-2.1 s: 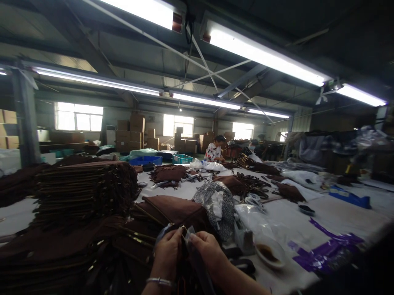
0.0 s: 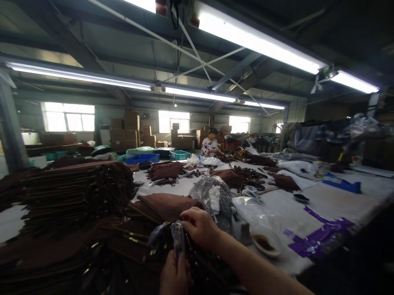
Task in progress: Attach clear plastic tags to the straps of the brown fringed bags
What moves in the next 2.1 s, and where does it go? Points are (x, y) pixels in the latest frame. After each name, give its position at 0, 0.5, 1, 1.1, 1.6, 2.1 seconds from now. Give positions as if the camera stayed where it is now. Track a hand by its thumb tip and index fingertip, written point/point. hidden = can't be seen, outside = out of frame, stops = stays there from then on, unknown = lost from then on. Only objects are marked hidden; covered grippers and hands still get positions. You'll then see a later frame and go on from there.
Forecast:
brown bag strap with metal clasp: (180, 256) (176, 260) (172, 272) (173, 272) (179, 278) (186, 271)
left hand: (185, 251)/(186, 259) (179, 252)/(182, 254) (173, 244)/(180, 253) (176, 239)/(181, 248) (182, 230)/(184, 236) (185, 235)/(187, 241)
right hand: (184, 223)/(181, 218) (178, 222)/(181, 225) (174, 220)/(178, 221) (174, 219)/(177, 220) (184, 288)/outside (184, 278)/(186, 292)

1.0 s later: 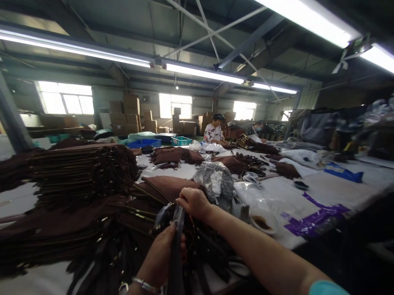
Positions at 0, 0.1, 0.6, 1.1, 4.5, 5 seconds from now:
brown bag strap with metal clasp: (176, 244) (177, 245) (183, 250) (190, 244) hidden hidden
clear plastic sleeve: (179, 218) (179, 216) (183, 209) (185, 211) hidden hidden
left hand: (177, 221)/(184, 229) (180, 217)/(185, 224) (186, 209)/(187, 214) (188, 214)/(190, 219) unknown
right hand: (178, 200)/(181, 201) (177, 199)/(181, 200) (188, 258)/(188, 271) (187, 249)/(189, 260) (242, 186)/(242, 185) (247, 203)/(246, 208)

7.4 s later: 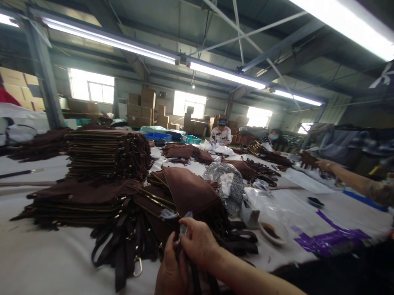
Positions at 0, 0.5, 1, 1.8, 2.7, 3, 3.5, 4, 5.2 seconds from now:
brown bag strap with metal clasp: (186, 258) (185, 260) (186, 259) (194, 264) (194, 268) (197, 268) (194, 273) (205, 278) (202, 288)
clear plastic sleeve: (184, 229) (184, 229) (185, 228) (190, 231) (188, 240) (187, 240) (187, 240) (189, 240) (187, 243)
left hand: (180, 252)/(174, 235) (181, 255)/(178, 243) (181, 250)/(179, 239) (188, 245)/(191, 252) (191, 259)/(190, 269) (193, 256)/(195, 272) (194, 264)/(198, 269) unknown
right hand: (184, 235)/(179, 223) (184, 235)/(179, 223) (185, 240)/(181, 223) (198, 247)/(195, 243) (196, 251)/(190, 243) (191, 253)/(188, 245) (191, 257)/(190, 262) (195, 251)/(195, 257) (190, 255)/(191, 264)

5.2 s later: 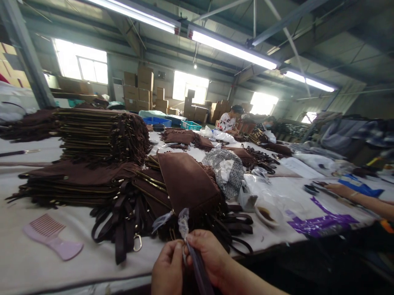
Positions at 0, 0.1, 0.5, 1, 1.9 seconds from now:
brown bag strap with metal clasp: (198, 265) (196, 263) (192, 261) (198, 262) (197, 250)
left hand: (184, 240)/(185, 244) (184, 241)/(185, 246) (186, 243)/(188, 246) (189, 242)/(189, 244) (201, 262)/(204, 249)
right hand: (187, 235)/(188, 243) (186, 236)/(188, 242) (189, 239)/(188, 246) (193, 242)/(195, 256) (195, 251)/(195, 259)

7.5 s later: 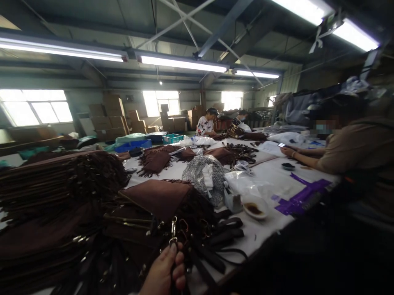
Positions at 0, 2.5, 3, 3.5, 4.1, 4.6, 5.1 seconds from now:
brown bag strap with metal clasp: (174, 244) hidden hidden (179, 244) (173, 249) (168, 252) (172, 252)
clear plastic sleeve: hidden hidden hidden (196, 259) (202, 262) (202, 280) (198, 279)

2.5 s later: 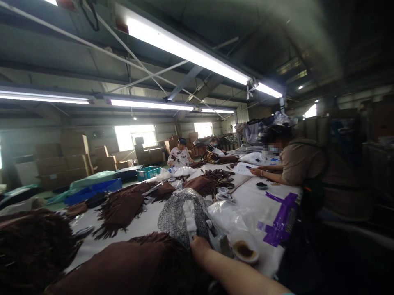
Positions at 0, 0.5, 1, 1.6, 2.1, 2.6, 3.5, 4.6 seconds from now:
right hand: (192, 253)/(193, 246) (195, 249)/(195, 244) outside outside outside outside outside outside

